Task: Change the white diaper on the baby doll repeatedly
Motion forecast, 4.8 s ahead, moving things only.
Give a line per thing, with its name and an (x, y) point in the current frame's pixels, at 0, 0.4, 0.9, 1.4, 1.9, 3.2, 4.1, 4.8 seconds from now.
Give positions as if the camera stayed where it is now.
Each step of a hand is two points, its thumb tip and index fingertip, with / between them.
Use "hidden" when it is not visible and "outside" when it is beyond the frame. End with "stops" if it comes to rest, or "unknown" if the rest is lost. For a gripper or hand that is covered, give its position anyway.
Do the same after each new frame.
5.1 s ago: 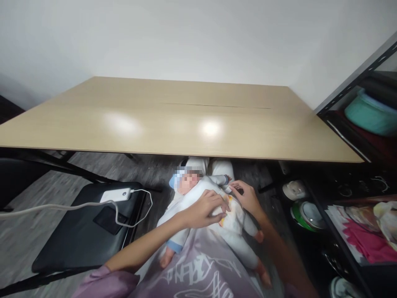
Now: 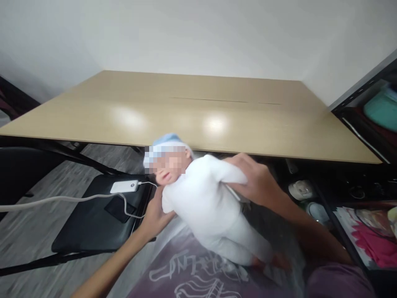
baby doll in white outfit: (208, 203) (219, 162) (216, 151) (214, 121) (213, 101) (213, 89) stops
white diaper: (224, 165) (224, 165) (224, 165) (224, 165) (224, 165) (224, 165) (229, 186) (217, 158)
left hand: (180, 203)/(172, 185) (194, 151)/(190, 140) (188, 140)/(181, 133) (193, 115)/(183, 113) (192, 97)/(185, 94) (184, 93)/(182, 89) (237, 176)/(232, 178) (216, 159)/(214, 156)
right hand: (224, 179)/(221, 165) (245, 145)/(246, 138) (245, 140)/(246, 136) (238, 119)/(240, 116) (236, 102)/(238, 99) (234, 100)/(239, 89) (233, 177)/(234, 178) (218, 159)/(220, 155)

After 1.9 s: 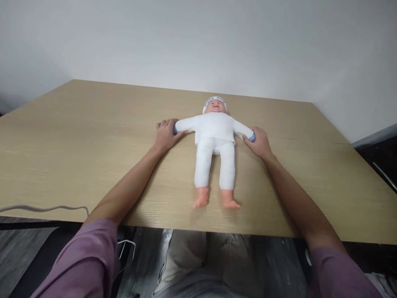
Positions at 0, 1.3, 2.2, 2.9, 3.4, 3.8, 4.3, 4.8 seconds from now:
baby doll in white outfit: (215, 134) (216, 124) (216, 124) (216, 124) (216, 124) (216, 124) (216, 124) (214, 120)
white diaper: (228, 252) (228, 252) (238, 261) (225, 248) (218, 251) (215, 241) (216, 232) (216, 231)
left hand: (187, 131)/(179, 123) (176, 129)/(174, 122) (251, 261)/(241, 248) (227, 278)/(222, 250) (215, 266)/(213, 246) (193, 238)/(195, 238) (206, 173)/(230, 175) (236, 158)/(240, 146)
right hand: (244, 137)/(246, 132) (243, 140)/(249, 124) (246, 264)/(244, 249) (231, 279)/(230, 250) (219, 239)/(221, 217) (203, 219)/(203, 192) (204, 219)/(203, 193) (203, 202)/(200, 181)

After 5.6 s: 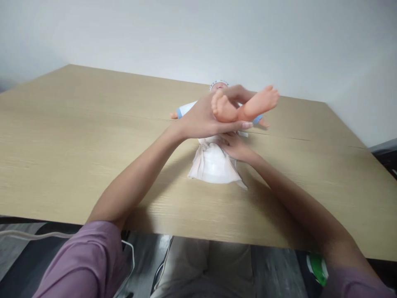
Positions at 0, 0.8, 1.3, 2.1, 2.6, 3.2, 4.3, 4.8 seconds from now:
baby doll in white outfit: (220, 110) (218, 119) (219, 118) (218, 137) stops
white diaper: (215, 159) (216, 158) (216, 158) (217, 149) (216, 128) (216, 147) (216, 153) (219, 152)
left hand: (255, 130)/(253, 110) (193, 170)/(204, 157) (192, 168)/(206, 160) (207, 151)/(202, 152) (211, 106)/(210, 113) (193, 118)/(194, 121) (238, 149)/(235, 130) (222, 132)/(223, 127)
right hand: (216, 139)/(212, 136) (248, 166)/(235, 165) (245, 167)/(233, 165) (237, 151)/(236, 157) (232, 109)/(227, 115) (250, 136)/(248, 143) (235, 131)/(239, 140) (236, 155)/(230, 135)

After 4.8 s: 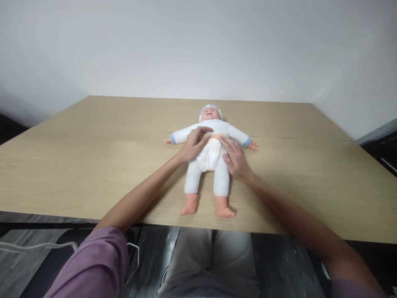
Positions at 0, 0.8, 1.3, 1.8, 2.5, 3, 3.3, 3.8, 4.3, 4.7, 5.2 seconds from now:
left hand: (209, 137)/(211, 132) (183, 152)/(173, 157) (202, 127)/(198, 139) (198, 135)/(195, 139) (205, 175)/(204, 179) (207, 169)/(196, 171) (203, 167)/(200, 169) (203, 167)/(196, 165) (203, 165)/(199, 161) (202, 161)/(200, 162) (198, 156)/(188, 147)
right hand: (223, 154)/(217, 139) (197, 142)/(197, 143) (194, 140)/(197, 132) (202, 134)/(200, 128) (213, 172)/(211, 172) (213, 171)/(216, 174) (212, 175)/(211, 170) (213, 170)/(216, 165) (215, 166)/(217, 168) (221, 163)/(221, 163) (218, 138)/(227, 143)

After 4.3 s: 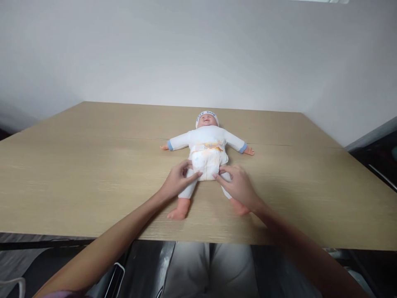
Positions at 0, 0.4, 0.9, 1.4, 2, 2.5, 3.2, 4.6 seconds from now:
baby doll in white outfit: (207, 148) (207, 148) (207, 148) (207, 148) (207, 148) (207, 148) (209, 149) outside
white diaper: (207, 161) (207, 160) (207, 159) (209, 162) (207, 162) (207, 162) (208, 160) outside
left hand: (202, 173)/(197, 168) (202, 168)/(199, 170) (197, 164)/(187, 155) (226, 154)/(223, 144) (222, 155)/(220, 144) (221, 156)/(221, 138) (189, 144)/(183, 138) outside
right hand: (215, 174)/(216, 175) (220, 171)/(220, 170) (217, 145)/(225, 150) (234, 144)/(238, 151) (220, 145)/(220, 150) (225, 160)/(215, 147) (228, 144)/(229, 139) outside

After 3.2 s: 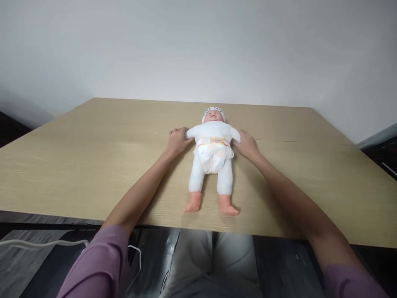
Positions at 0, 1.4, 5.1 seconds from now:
baby doll in white outfit: (213, 145) outside outside
white diaper: (213, 156) outside (240, 231)
left hand: (194, 139)/(188, 133) outside outside
right hand: (233, 140)/(234, 135) outside (248, 239)/(248, 229)

